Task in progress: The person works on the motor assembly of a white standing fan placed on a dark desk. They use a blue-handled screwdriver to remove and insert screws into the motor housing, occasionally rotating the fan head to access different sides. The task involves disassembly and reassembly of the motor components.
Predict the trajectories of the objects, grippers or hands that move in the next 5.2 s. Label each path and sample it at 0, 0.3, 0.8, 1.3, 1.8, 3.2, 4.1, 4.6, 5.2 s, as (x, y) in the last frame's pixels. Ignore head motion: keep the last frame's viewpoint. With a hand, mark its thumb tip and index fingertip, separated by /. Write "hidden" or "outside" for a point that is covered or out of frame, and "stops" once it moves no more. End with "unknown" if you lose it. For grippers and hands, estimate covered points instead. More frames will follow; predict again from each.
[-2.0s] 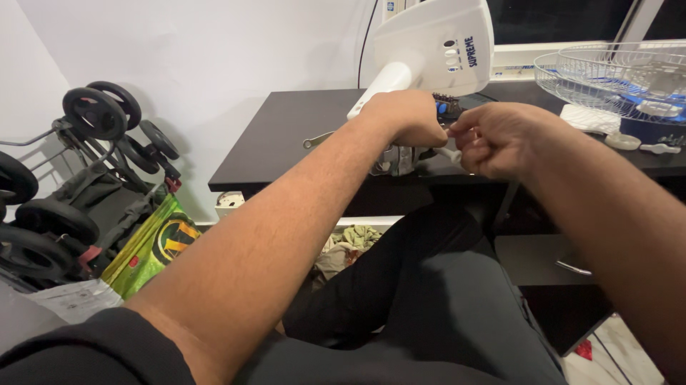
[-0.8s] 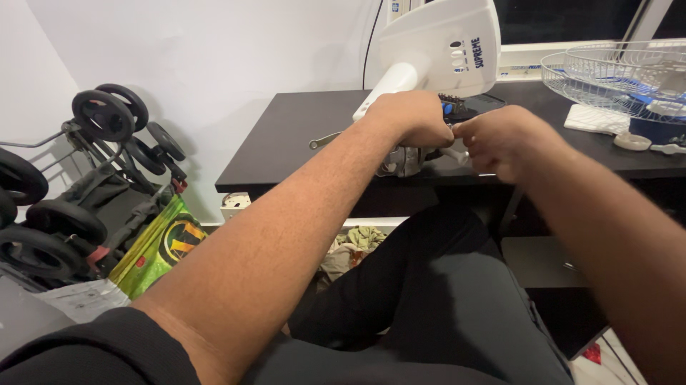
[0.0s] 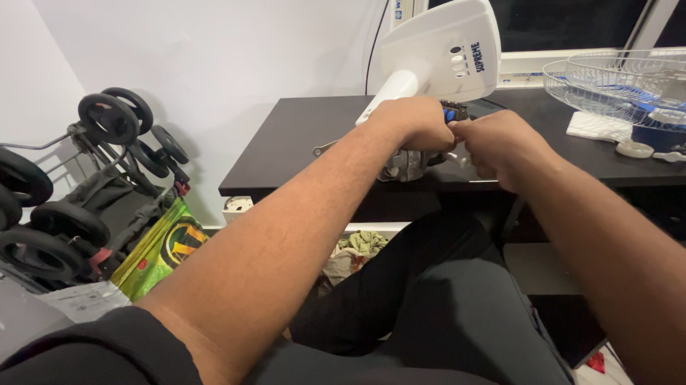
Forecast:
left hand: (447, 145)/(430, 138) (440, 145)/(428, 138) (441, 144)/(427, 139) (443, 138)/(429, 137) (440, 140)/(427, 139) (438, 136)/(426, 134) stops
right hand: (453, 125)/(455, 145) (454, 126)/(459, 139) (453, 128)/(459, 143) (461, 126)/(458, 136) (456, 125)/(459, 134) (449, 132)/(463, 126) (518, 110)/(513, 124) (566, 110)/(578, 105) (657, 157)/(658, 151)

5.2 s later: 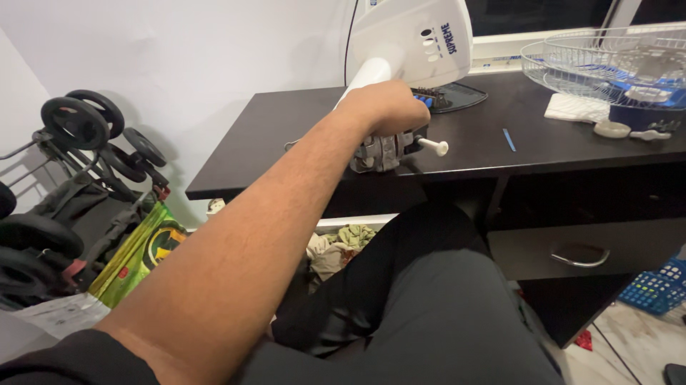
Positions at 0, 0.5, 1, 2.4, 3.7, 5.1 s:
black gearbox cover with white knob: (424, 142) (424, 142) (424, 142) (419, 122) (459, 119) (523, 114)
left hand: (416, 119)/(404, 124) (412, 120)/(403, 126) (415, 117)/(403, 125) (386, 108)/(393, 109) (396, 95)/(395, 101) (395, 87)/(388, 94)
right hand: (634, 135)/(635, 128) (636, 137)/(633, 136) (644, 144)/(637, 148) (425, 131)/(424, 112) (462, 112)/(463, 108) (540, 112)/(542, 97)

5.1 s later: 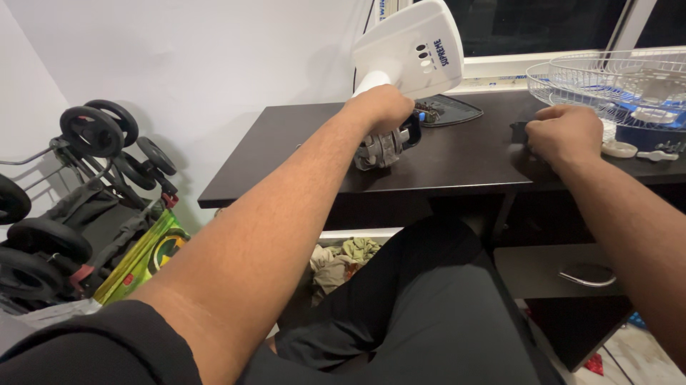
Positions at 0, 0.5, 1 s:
black gearbox cover with white knob: (521, 132) (537, 124) (535, 127)
right hand: (537, 131)/(539, 118) (553, 123)/(551, 117) (575, 115)/(565, 114)

